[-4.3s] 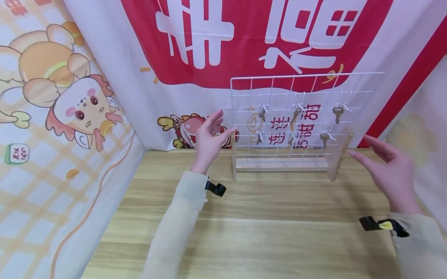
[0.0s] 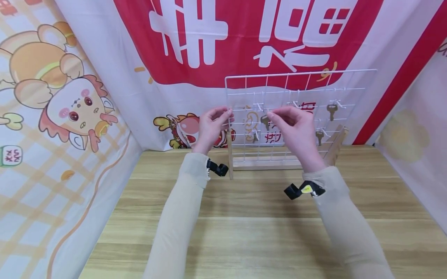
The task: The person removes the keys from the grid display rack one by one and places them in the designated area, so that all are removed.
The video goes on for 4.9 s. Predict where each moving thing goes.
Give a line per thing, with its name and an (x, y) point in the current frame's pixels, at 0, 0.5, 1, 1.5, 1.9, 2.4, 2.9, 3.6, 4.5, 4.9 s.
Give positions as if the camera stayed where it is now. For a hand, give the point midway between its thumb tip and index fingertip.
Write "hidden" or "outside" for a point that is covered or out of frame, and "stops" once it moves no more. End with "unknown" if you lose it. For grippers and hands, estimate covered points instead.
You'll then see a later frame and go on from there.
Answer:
small silver key: (265, 122) (269, 144) (263, 167) (254, 189) stops
right hand: (266, 113) (267, 135) (261, 161) (253, 182) (251, 187) (250, 187) (250, 187) (252, 185) (269, 157) (288, 138)

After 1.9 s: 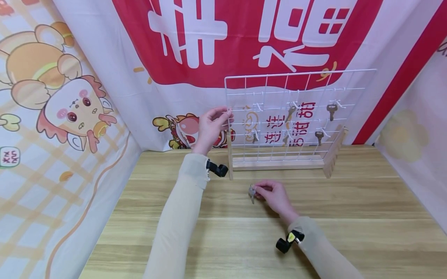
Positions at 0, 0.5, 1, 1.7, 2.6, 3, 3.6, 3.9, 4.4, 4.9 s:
right hand: (250, 187) (249, 188) (250, 187) (252, 186) (269, 157) (288, 138) (298, 110) (295, 106) (292, 105) (292, 104)

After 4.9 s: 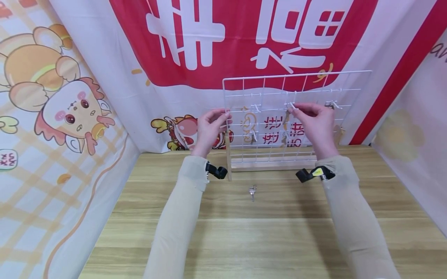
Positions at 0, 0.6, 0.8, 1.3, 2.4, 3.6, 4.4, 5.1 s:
silver key with angular head: (287, 115) (288, 116) (289, 116) (292, 117) (296, 119) (295, 133) (283, 157) (274, 175)
right hand: (289, 105) (289, 105) (291, 105) (292, 107) (297, 109) (297, 123) (283, 149) (272, 168)

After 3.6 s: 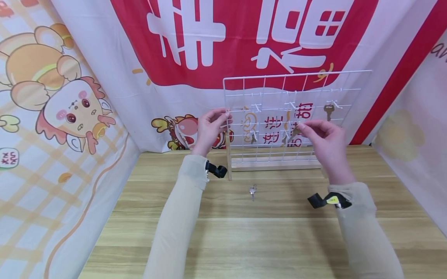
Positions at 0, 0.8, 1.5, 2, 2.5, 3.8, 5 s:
silver key with angular head: (295, 133) (283, 156) (274, 175) (271, 188) (272, 191) (267, 192) (268, 190)
right hand: (297, 123) (283, 148) (272, 168) (268, 180) (266, 184) (262, 184) (266, 182)

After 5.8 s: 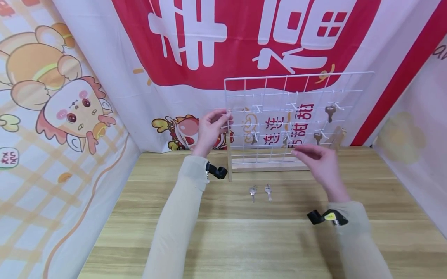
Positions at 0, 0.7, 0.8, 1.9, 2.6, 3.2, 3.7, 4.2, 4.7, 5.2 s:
silver key with round head: (330, 112) (330, 112) (330, 112) (329, 114) (329, 114) (332, 116) (333, 117) (336, 117) (340, 119) (345, 122)
right hand: (291, 147) (334, 115) (334, 113) (330, 107) (330, 106) (331, 108) (334, 108) (337, 108) (343, 110) (348, 112)

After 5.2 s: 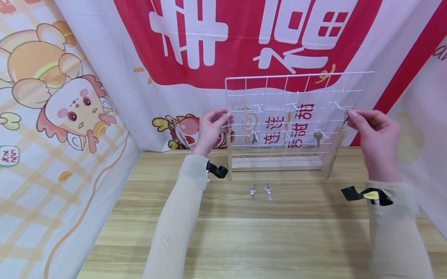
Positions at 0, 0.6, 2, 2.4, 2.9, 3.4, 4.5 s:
silver key with round head: (345, 122) (329, 135) (295, 179) (290, 188) (287, 189) stops
right hand: (348, 112) (333, 125) (293, 169) (287, 178) (282, 181) stops

